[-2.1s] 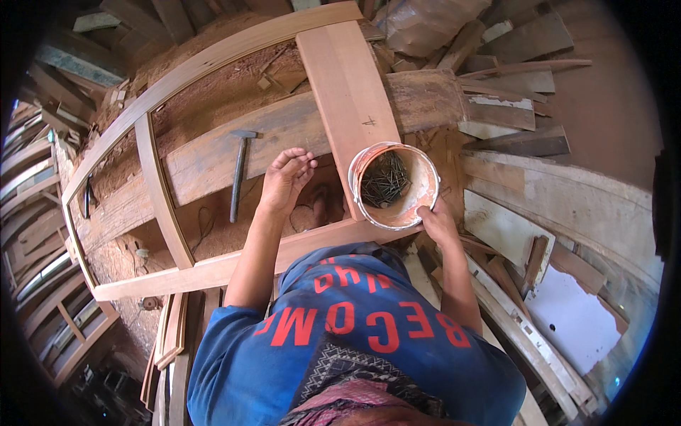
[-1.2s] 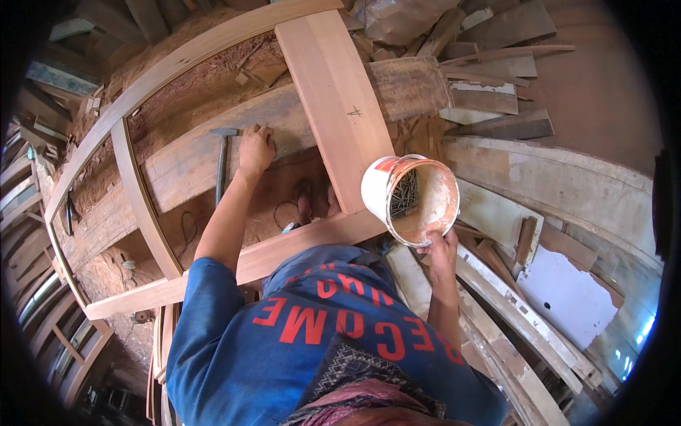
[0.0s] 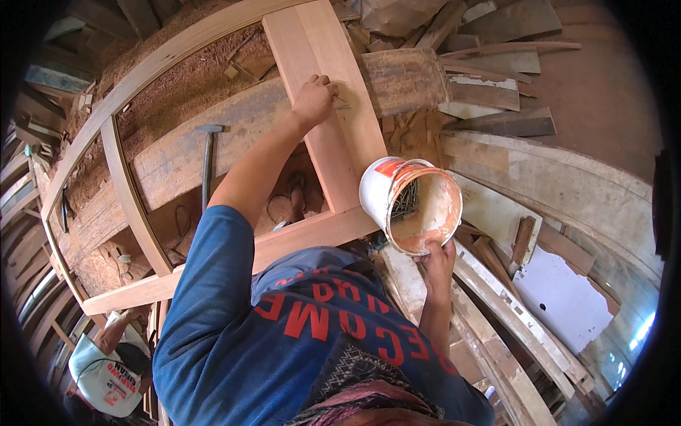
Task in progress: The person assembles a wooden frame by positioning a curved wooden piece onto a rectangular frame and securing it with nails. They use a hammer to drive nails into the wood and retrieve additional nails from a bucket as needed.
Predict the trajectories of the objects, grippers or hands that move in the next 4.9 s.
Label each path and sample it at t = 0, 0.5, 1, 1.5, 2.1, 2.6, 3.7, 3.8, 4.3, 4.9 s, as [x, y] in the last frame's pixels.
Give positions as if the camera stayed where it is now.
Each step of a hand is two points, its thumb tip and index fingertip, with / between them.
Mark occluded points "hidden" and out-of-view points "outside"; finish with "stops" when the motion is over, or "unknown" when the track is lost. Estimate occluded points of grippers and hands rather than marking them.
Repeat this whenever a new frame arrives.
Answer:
white and orange plastic bucket of nails: [412, 206] [411, 207] [410, 209] [412, 209] [434, 225] [407, 263] [413, 232] [421, 226] [421, 220] [421, 220]
left hand: [332, 97]/[334, 94] [343, 115]/[344, 110] [343, 112]/[342, 106] [334, 115]/[333, 108] [250, 150]/[249, 148] [311, 210]/[300, 196] [298, 197]/[289, 186] [284, 194]/[274, 180] [290, 210]/[275, 190] [253, 188]/[242, 181]
right hand: [431, 240]/[432, 229] [429, 242]/[430, 230] [428, 244]/[429, 232] [428, 246]/[430, 233] [439, 268]/[441, 256] [398, 285]/[398, 281] [401, 243]/[402, 242] [410, 232]/[410, 231] [410, 218]/[409, 216] [383, 246]/[381, 246]

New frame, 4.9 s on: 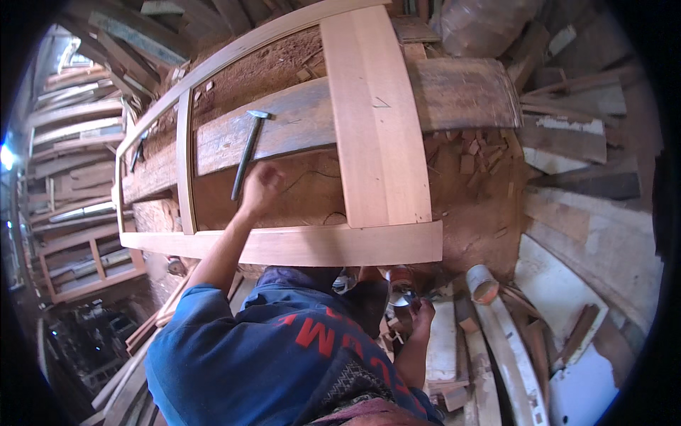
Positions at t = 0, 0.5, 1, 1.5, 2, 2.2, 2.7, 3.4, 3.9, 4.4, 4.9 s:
hammer with dark handle: [247, 150] [252, 143] [460, 189] [518, 231] [496, 176] [464, 129] [425, 88] outside [365, 3] [344, 4] [343, 3]
thin metal nail: [382, 101] [382, 101] [382, 101] [377, 104] [333, 66] [316, 26] [326, 8] [324, 4] [320, 3] stops
left hand: [283, 176]/[277, 167] [250, 180]/[245, 183] [404, 209]/[405, 198] [377, 108]/[376, 106] [336, 69]/[337, 68] [320, 33]/[321, 32] [332, 10]/[325, 4] stops
right hand: [424, 295]/[422, 294] [484, 240]/[489, 232] [451, 183]/[450, 180] [511, 217]/[511, 216] [485, 170]/[485, 168] [458, 137]/[458, 137] [425, 110]/[427, 112] [367, 17]/[376, 14] [358, 12]/[363, 10] [351, 12]/outside [353, 11]/outside

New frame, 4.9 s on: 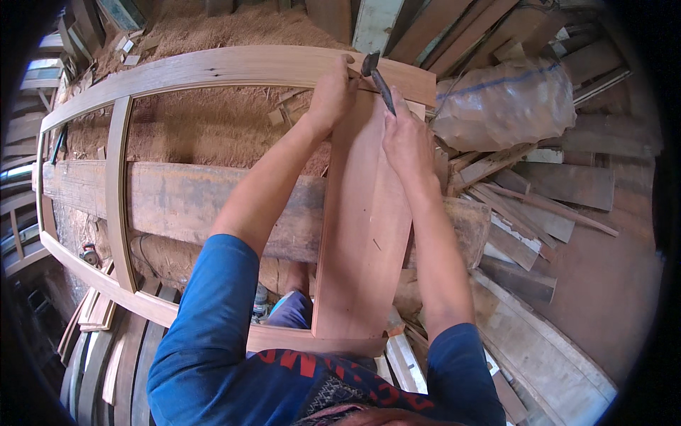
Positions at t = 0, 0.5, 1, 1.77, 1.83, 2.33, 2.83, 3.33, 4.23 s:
hammer with dark handle: [387, 100] [422, 154] [402, 116] [397, 123] [398, 120] [413, 88] [415, 98] [393, 109] [408, 112]
left hand: [357, 81]/[351, 62] [324, 57]/[303, 44] [319, 85]/[306, 44] [288, 82]/[307, 44] stops
right hand: [392, 115]/[399, 92] [417, 177]/[425, 163] [405, 141]/[413, 119] [393, 151]/[403, 126] [397, 146]/[406, 123] [411, 125]/[425, 95] [408, 130]/[425, 95] [402, 138]/[408, 113] [395, 124]/[406, 100]

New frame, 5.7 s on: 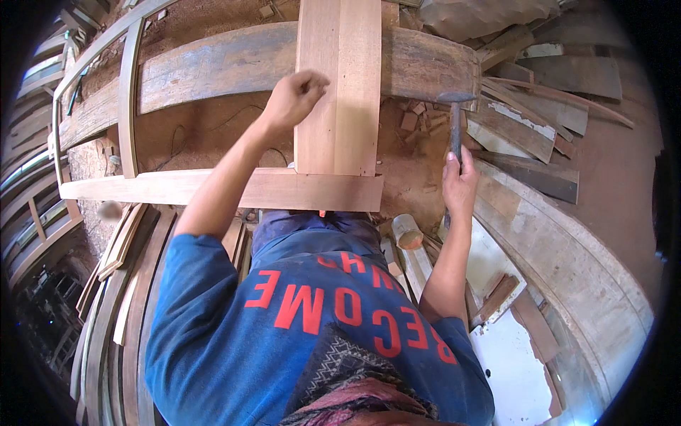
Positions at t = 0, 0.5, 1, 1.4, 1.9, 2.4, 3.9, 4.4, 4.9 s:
hammer with dark handle: [455, 147] [415, 201] [366, 214] [328, 213] [353, 211] [387, 220] [342, 195] [337, 202] [367, 212]
thin metal nail: [323, 87] [303, 183] [298, 188] [301, 189] [305, 187] [305, 187] [305, 187] hidden hidden
left hand: [322, 88]/[322, 84] [305, 182]/[304, 175] [309, 180]/[302, 166] [312, 179]/[304, 166] [297, 154]/[290, 145] [315, 97]/[304, 111] stops
right hand: [450, 156]/[454, 149] [407, 209]/[411, 200] [357, 234]/[371, 217] [330, 234]/[341, 214] [349, 235]/[362, 217] [383, 239]/[395, 224] [348, 214]/[357, 193] [346, 224]/[350, 203] [365, 231]/[375, 212]

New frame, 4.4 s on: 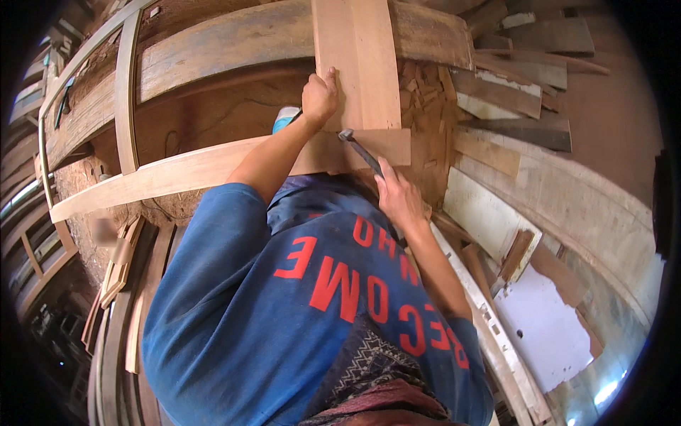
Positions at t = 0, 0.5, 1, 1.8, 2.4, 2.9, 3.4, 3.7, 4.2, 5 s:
hammer with dark handle: [368, 159] [402, 162] [439, 183] [340, 227] [331, 196] [337, 200] [329, 199] [354, 229] [383, 241] [423, 177]
thin metal nail: hidden hidden hidden hidden hidden hidden hidden [358, 186] [362, 179] [333, 141]
left hand: [333, 69]/[320, 84] [331, 70]/[321, 85] [329, 85]/[311, 77] [338, 188]/[336, 186] [289, 97]/[289, 92] [296, 89]/[295, 84] [310, 148]/[310, 144] [353, 188]/[351, 187] [352, 180]/[357, 174] [333, 137]/[328, 130]
right hand: [380, 180]/[382, 157] [403, 181]/[410, 161] [435, 184]/[435, 184] [352, 216]/[353, 216] [324, 200]/[328, 199] [330, 201]/[331, 200] [322, 201]/[325, 201] [349, 227]/[350, 228] [381, 234]/[385, 233] [413, 195]/[419, 187]

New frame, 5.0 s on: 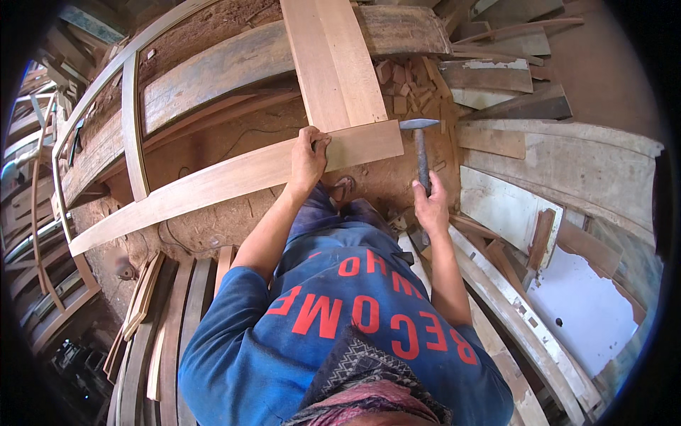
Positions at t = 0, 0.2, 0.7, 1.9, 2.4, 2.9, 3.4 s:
hammer with dark handle: [422, 164] [383, 161] [353, 160] [374, 155] [363, 150] [360, 155] [364, 167]
left hand: [326, 139]/[319, 132] [327, 140]/[321, 133] [327, 142]/[319, 132] [315, 74]/[306, 95] stops
right hand: [415, 183]/[421, 176] [388, 184]/[393, 161] [367, 182]/[366, 155] [381, 176]/[386, 158] [370, 173]/[376, 149] [372, 173]/[375, 153] [368, 178]/[372, 157]

